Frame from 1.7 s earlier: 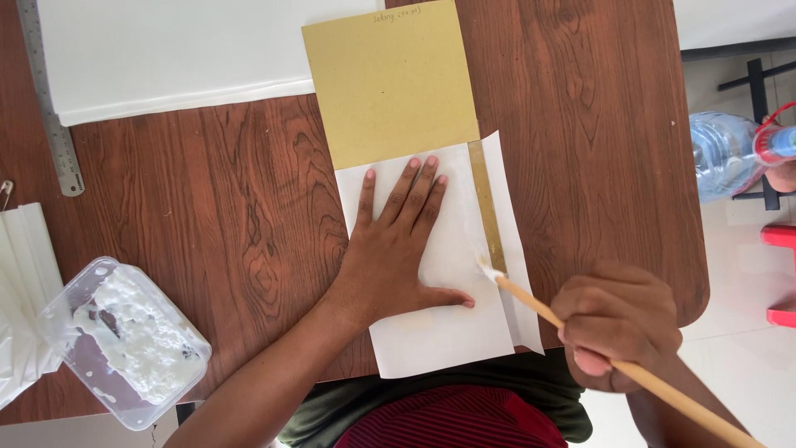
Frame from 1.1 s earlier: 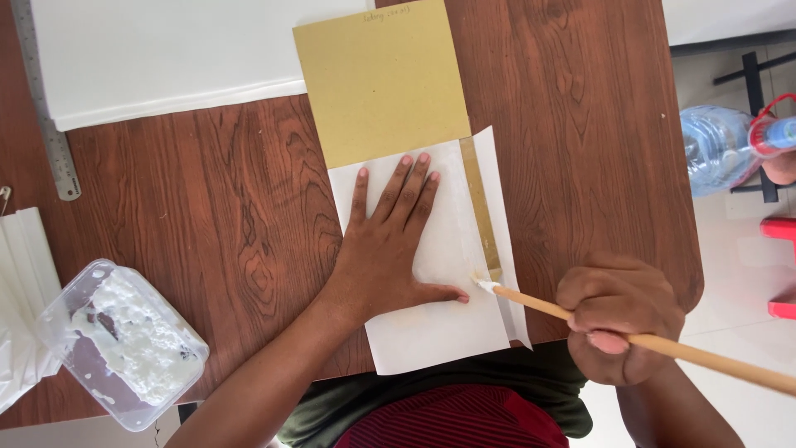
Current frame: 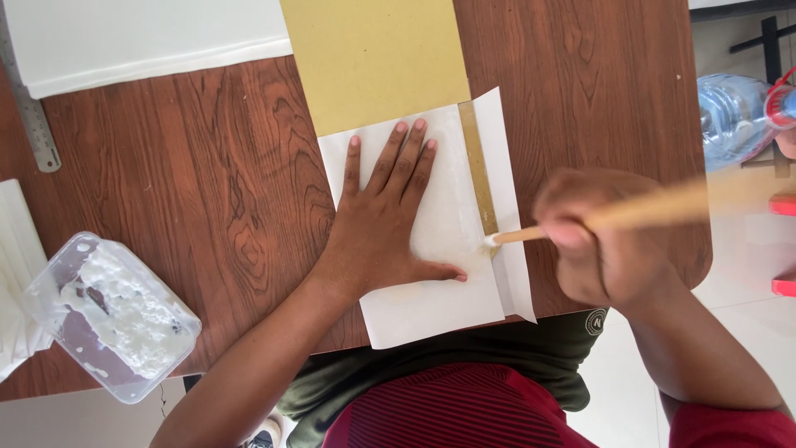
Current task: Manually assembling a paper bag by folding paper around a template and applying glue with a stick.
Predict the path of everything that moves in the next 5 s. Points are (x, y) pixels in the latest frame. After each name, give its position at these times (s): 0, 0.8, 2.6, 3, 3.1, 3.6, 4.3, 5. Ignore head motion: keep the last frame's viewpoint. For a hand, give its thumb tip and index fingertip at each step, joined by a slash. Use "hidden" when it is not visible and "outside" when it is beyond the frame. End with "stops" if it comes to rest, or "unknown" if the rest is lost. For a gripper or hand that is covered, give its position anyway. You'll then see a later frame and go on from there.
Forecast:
wooden glue stick: (609, 219) (612, 348) (116, 283) (672, 89) (717, 145) (662, 174) (699, 350) (685, 264)
left hand: (469, 281)/(428, 139) (474, 281)/(431, 140) (499, 174)/(492, 150) (518, 264)/(482, 136) (508, 267)/(476, 131) (501, 261)/(468, 120) stops
right hand: (551, 225)/(549, 223) (596, 357)/(589, 340) (80, 293)/(74, 284) (769, 67)/(752, 60) outside/(776, 91) (612, 194)/(607, 197) (651, 333)/(658, 332) (663, 257)/(650, 258)

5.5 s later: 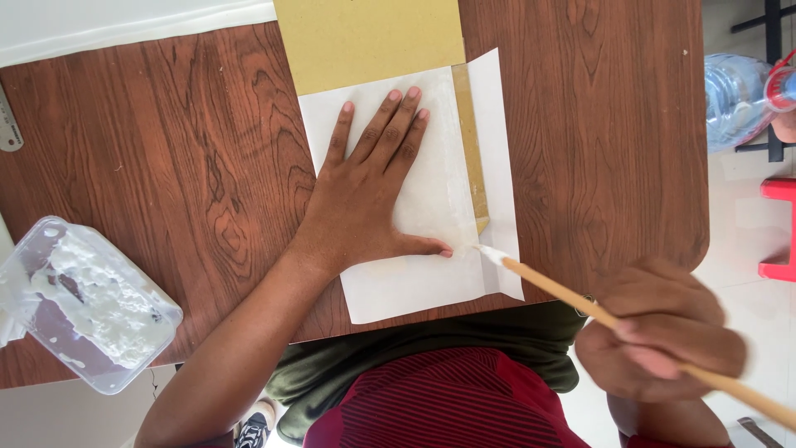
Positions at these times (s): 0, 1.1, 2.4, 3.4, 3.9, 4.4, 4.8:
wooden glue stick: (634, 333) (189, 194) (59, 201) stops
white paper bag: (410, 190) (410, 190) (410, 190) (415, 184) (408, 183) (391, 180) (393, 180)
yellow cardboard template: (369, 25) (369, 25) (369, 25) outside outside outside outside
left hand: (457, 256)/(421, 110) (460, 220)/(410, 125) (467, 212)/(451, 118) (457, 238)/(440, 118) (441, 233)/(433, 131) (458, 238)/(431, 130) (438, 215)/(431, 131)
right hand: (623, 333)/(627, 322) (142, 191)/(146, 174) (543, 286)/(543, 203) (470, 284)/(527, 244) (488, 267)/(515, 237) (475, 273)/(475, 274) (473, 279)/(471, 279)

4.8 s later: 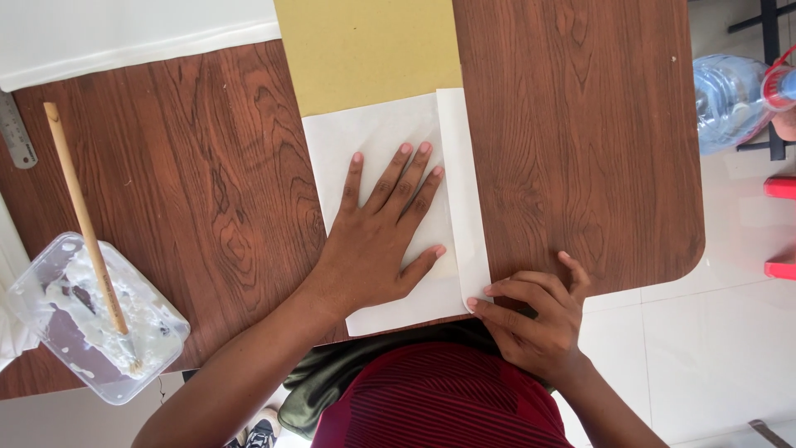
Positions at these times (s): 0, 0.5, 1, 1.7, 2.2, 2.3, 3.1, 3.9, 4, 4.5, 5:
white paper bag: (398, 212) (397, 212) (398, 213) (410, 221) (409, 223) (410, 223) (410, 222) (413, 224) (413, 225) (409, 219) (416, 220)
yellow cardboard template: (368, 40) (368, 40) (368, 40) (381, 17) (385, 19) (385, 19) (385, 19) (385, 19) (385, 19) (385, 19) (396, 7)
left hand: (441, 247)/(433, 167) (442, 247)/(433, 168) (442, 247)/(434, 169) (443, 224)/(417, 131) (441, 247)/(431, 148) (441, 248)/(434, 151) (429, 199)/(432, 135) (432, 202)/(429, 141) (433, 202)/(430, 141) (427, 197)/(430, 153) (408, 336)/(414, 287)
right hand: (478, 306)/(476, 307) (476, 306)/(475, 307) (473, 308)/(473, 310) (490, 203)/(488, 130) (475, 192)/(472, 117) (473, 191)/(470, 117) (480, 194)/(462, 131) (507, 327)/(475, 258) (503, 349)/(473, 278) (513, 403)/(487, 357) (490, 338)/(496, 311)

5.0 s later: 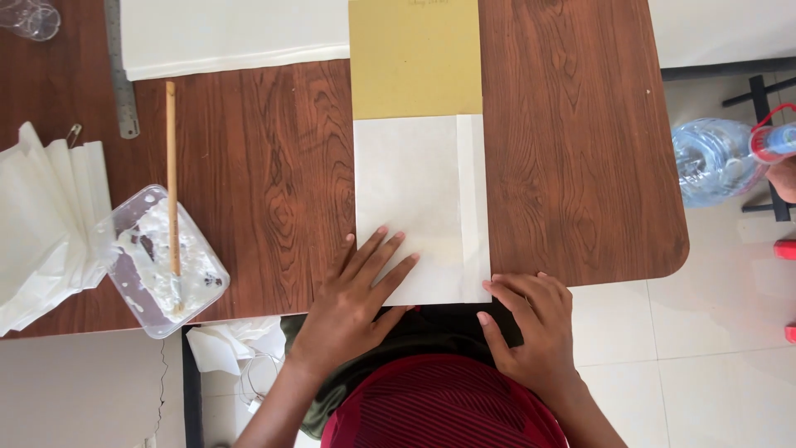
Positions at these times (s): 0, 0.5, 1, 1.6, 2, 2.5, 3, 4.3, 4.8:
white paper bag: (423, 209) (424, 218) (421, 225) (420, 246) (418, 226) stops
yellow cardboard template: (415, 52) (410, 64) (410, 70) (408, 99) (406, 80) (394, 88) stops
left hand: (410, 304)/(417, 255) (409, 319)/(415, 266) (395, 306)/(411, 254) (398, 282)/(404, 214) (406, 255)/(420, 233) (406, 238)/(411, 227) (416, 225)/(416, 224) (395, 235)/(415, 200) (393, 238)/(414, 198)
right hand: (482, 313)/(488, 285) (473, 310)/(483, 277) (472, 308)/(481, 278) (460, 289)/(472, 246) (452, 262)/(447, 218) (449, 258)/(448, 234) (448, 234)/(447, 236) (431, 220)/(441, 207) (432, 218)/(441, 202)

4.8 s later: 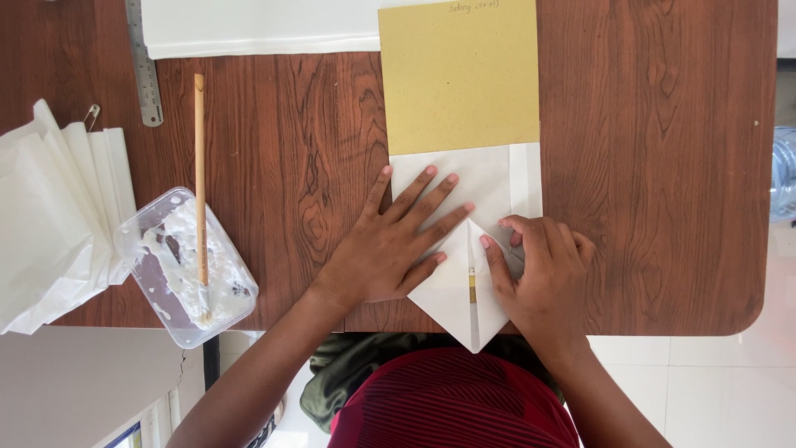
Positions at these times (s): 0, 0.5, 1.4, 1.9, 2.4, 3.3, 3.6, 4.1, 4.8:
wooden glue stick: (200, 203) (200, 203) (200, 203) (200, 203) (200, 203) (200, 203) (170, 210) (153, 272) (170, 200)
white paper bag: (468, 240) (467, 233) (467, 237) (468, 237) (471, 241) (459, 225) stops
left hand: (440, 255)/(469, 212) (446, 253)/(470, 209) (448, 251)/(467, 207) (442, 248)/(465, 207) (437, 260)/(450, 231) (428, 319)/(430, 286) (424, 318)/(424, 288) (415, 309)/(420, 285) (415, 310)/(420, 284)
right hand: (487, 238)/(502, 224) (481, 303)/(481, 255) (471, 399)/(460, 357) (480, 377)/(470, 351) (500, 279)/(478, 242) (253, 185)/(258, 187) (178, 201)/(183, 214) (155, 265)/(162, 248) (161, 163)/(179, 175)

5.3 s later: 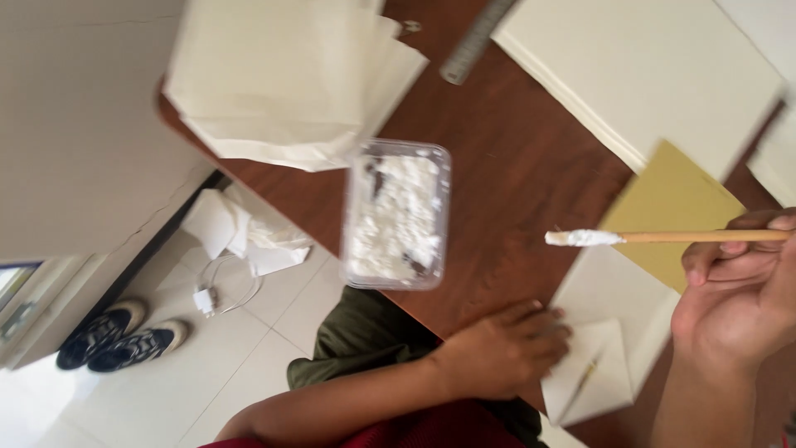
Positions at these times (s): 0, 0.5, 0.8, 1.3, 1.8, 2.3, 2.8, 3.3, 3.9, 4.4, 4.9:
wooden glue stick: (709, 235) outside (791, 391) (764, 416) (737, 426) outside outside outside outside outside (769, 443)
left hand: (547, 368)/(560, 343) (566, 365)/(583, 338) (557, 363)/(580, 338) (564, 368)/(585, 336) (569, 367)/(584, 336) (561, 362)/(576, 335) (557, 360)/(572, 336) stops
right hand: outside/(776, 230) outside (793, 388)/(772, 374) (754, 406)/(744, 394) (714, 398)/(720, 396) (733, 427)/(737, 426) (748, 447)/(739, 441) outside (756, 440)/(742, 428) (769, 445)/(752, 437) (768, 427)/(759, 423)

